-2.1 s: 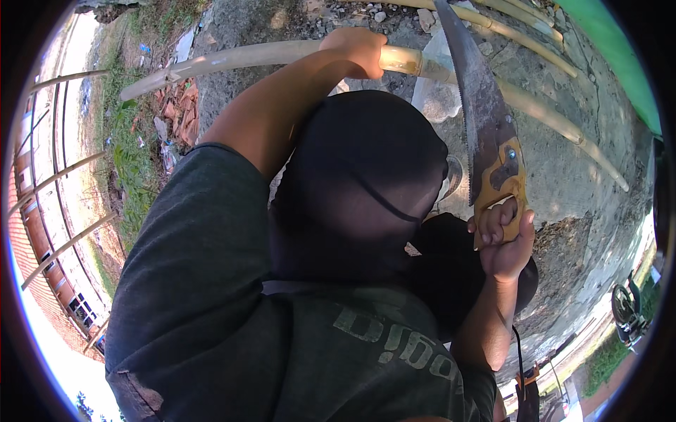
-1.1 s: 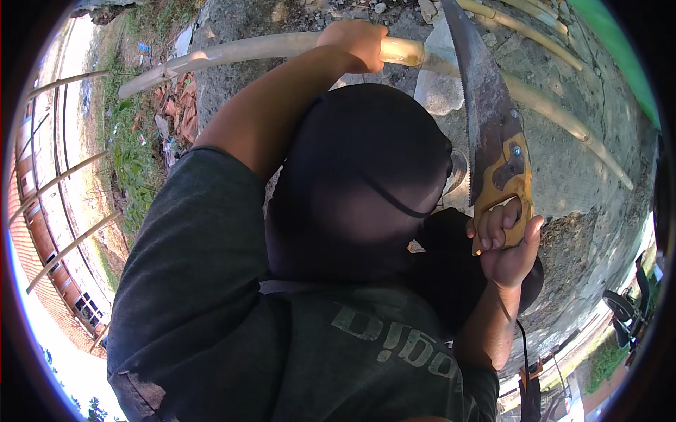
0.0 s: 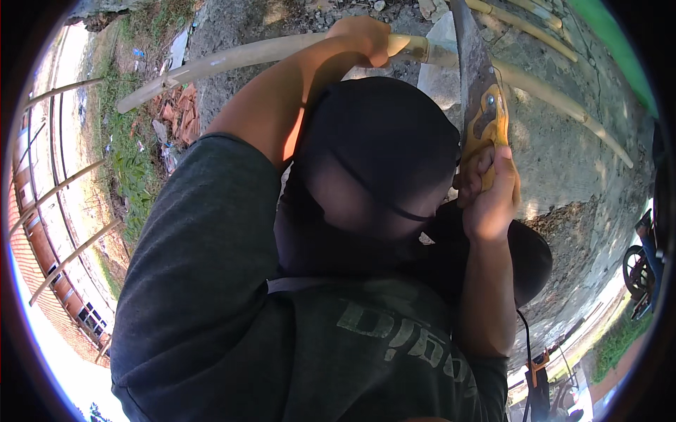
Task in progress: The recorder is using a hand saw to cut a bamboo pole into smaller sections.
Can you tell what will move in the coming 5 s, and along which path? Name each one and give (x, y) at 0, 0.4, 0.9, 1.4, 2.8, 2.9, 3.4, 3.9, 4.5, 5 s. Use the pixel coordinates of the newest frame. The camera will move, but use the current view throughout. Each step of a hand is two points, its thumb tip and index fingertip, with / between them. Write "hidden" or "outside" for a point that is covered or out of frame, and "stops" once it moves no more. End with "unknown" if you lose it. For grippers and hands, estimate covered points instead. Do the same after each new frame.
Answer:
hand saw with yellow wooden handle: (477, 74) (477, 72) (537, 101) (541, 104) (549, 125) (546, 123) (533, 122) (525, 118) stops
long bamboo pole: (402, 46) (407, 51) (452, 30) (456, 40) (432, 20) (433, 22) (436, 30) stops
left hand: (378, 57)/(378, 43) (385, 62)/(384, 45) (421, 30)/(421, 21) (439, 48)/(429, 27) (383, 20)/outside (383, 22)/outside (380, 37)/(381, 19) (380, 35)/(386, 19) (391, 37)/(391, 19) (393, 40)/(392, 23)
right hand: (508, 151)/(480, 173) (508, 147)/(484, 171) (564, 182)/(533, 196) (564, 192)/(533, 203) (564, 209)/(536, 212) (563, 207)/(534, 211) (556, 205)/(527, 211) stops

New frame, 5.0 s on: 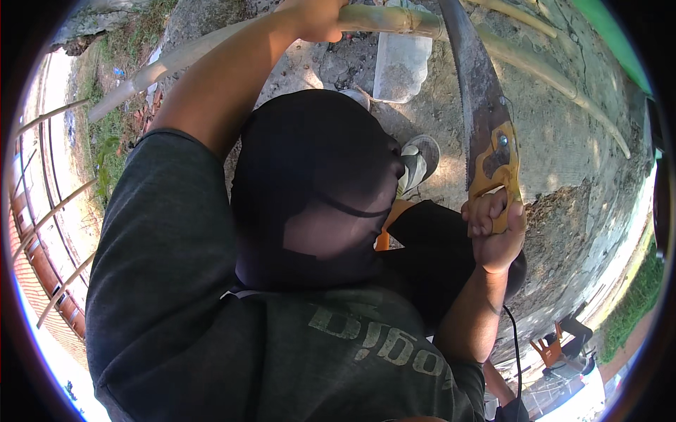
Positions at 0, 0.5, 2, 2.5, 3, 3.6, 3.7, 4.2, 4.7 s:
hand saw with yellow wooden handle: (485, 103) (484, 103) (510, 104) (512, 102) (509, 103) (500, 103) (497, 103) (497, 105) (486, 107)
long bamboo pole: (381, 19) (378, 21) (379, 52) (378, 66) (379, 68) (382, 27) (383, 23) (372, 20) (376, 21)
left hand: (334, 37)/(334, 19) (340, 32)/(334, 20) (344, 80)/(345, 39) (340, 93)/(342, 63) (338, 92)/(345, 67) (350, 40)/(338, 10) (347, 39)/(336, 13) (312, 41)/(307, 19) (331, 28)/(327, 19)
right hand: (527, 201)/(494, 209) (527, 205)/(495, 211) (542, 209)/(510, 213) (544, 206)/(511, 211) (542, 205)/(510, 212) (537, 211)/(504, 215) (536, 210)/(503, 215) (534, 215)/(502, 216) (529, 215)/(498, 220)

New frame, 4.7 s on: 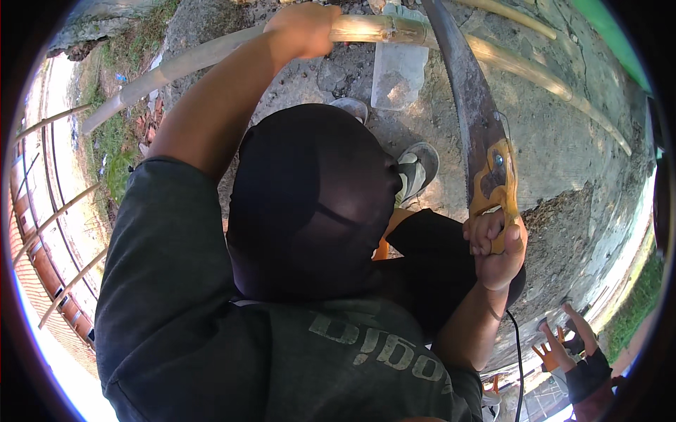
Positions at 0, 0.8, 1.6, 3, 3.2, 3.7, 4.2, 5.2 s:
hand saw with yellow wooden handle: (480, 116) (480, 120) (475, 120) (468, 94) (446, 36) (448, 33) (454, 37) (471, 86)
left hand: (324, 38)/(321, 28) (323, 34)/(316, 26) (323, 33)/(317, 27) (322, 41)/(329, 21) (328, 38)/(334, 18) (326, 43)/(327, 26) (323, 42)/(325, 26) (317, 39)/(320, 25)
right hand: (523, 228)/(492, 232) (531, 232)/(501, 242) (523, 224)/(493, 234) (509, 170)/(485, 187) (493, 94)/(475, 120) (491, 89)/(470, 117) (492, 91)/(473, 117) (520, 162)/(497, 183)

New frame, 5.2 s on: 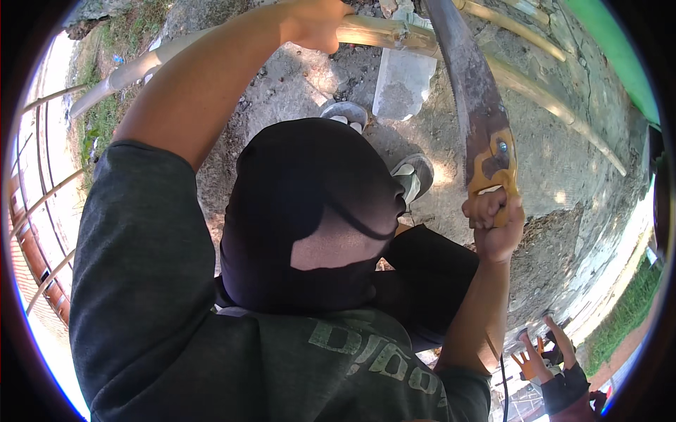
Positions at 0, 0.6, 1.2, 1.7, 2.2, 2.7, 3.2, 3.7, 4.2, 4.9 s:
hand saw with yellow wooden handle: (483, 111) (524, 108) (532, 135) (524, 136) (503, 127) (494, 97) (488, 115) (488, 116) (492, 92) (492, 101)
long bamboo pole: (377, 32) (393, 39) (407, 34) (401, 30) (402, 30) (403, 29) (392, 26) (393, 31) (400, 33) (400, 33)
left hand: (329, 40)/(333, 25) (347, 46)/(349, 30) (361, 35)/(359, 20) (352, 30)/(352, 17) (358, 33)/(357, 18) (356, 32)/(358, 17) (349, 28)/(351, 16) (350, 38)/(348, 24) (363, 41)/(364, 27) (356, 33)/(356, 24)
right hand: (521, 192)/(496, 210) (556, 196)/(523, 202) (551, 218)/(522, 214) (548, 231)/(520, 234) (536, 215)/(505, 218) (521, 169)/(495, 183) (516, 197)/(487, 208) (514, 200)/(488, 215) (517, 165)/(491, 183) (519, 167)/(489, 187)

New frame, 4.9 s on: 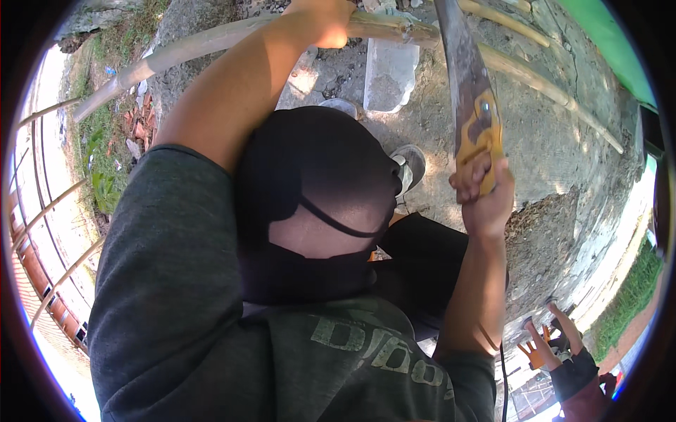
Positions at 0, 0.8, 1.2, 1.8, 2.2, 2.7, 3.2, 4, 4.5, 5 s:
hand saw with yellow wooden handle: (472, 82) (477, 53) (477, 88) (479, 93) (481, 106) (471, 105) (476, 112) (469, 76) (460, 93) (474, 96)
left hand: (338, 30)/(338, 21) (350, 40)/(350, 30) (344, 38)/(341, 31) (344, 37)/(344, 30) (339, 37)/(337, 25) (332, 35)/(329, 25) (333, 37)/(335, 21) (337, 36)/(339, 23) (326, 37)/(333, 26) (329, 42)/(331, 30)
right hand: (505, 145)/(478, 166) (513, 106)/(495, 130) (517, 158)/(490, 183) (521, 164)/(500, 189) (520, 185)/(493, 197) (505, 186)/(478, 204) (516, 186)/(488, 202) (505, 134)/(481, 156) (491, 159)/(467, 186) (508, 159)/(482, 181)

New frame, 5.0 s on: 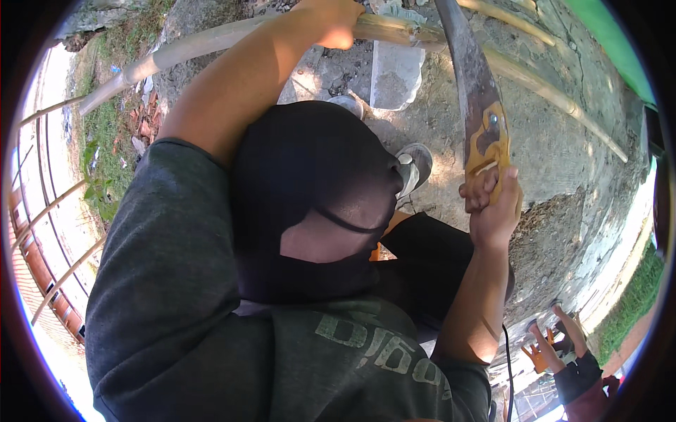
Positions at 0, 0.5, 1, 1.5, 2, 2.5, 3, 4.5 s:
hand saw with yellow wooden handle: (481, 93) (481, 57) (488, 76) (463, 94) (473, 63) (547, 81) (488, 107) (473, 116)
right hand: (515, 157)/(489, 178) (519, 103)/(495, 127) (524, 138)/(498, 157) (487, 169)/(462, 192) (513, 121)/(487, 145) (592, 150)/(569, 170) (537, 191)/(504, 207) (525, 203)/(490, 223)

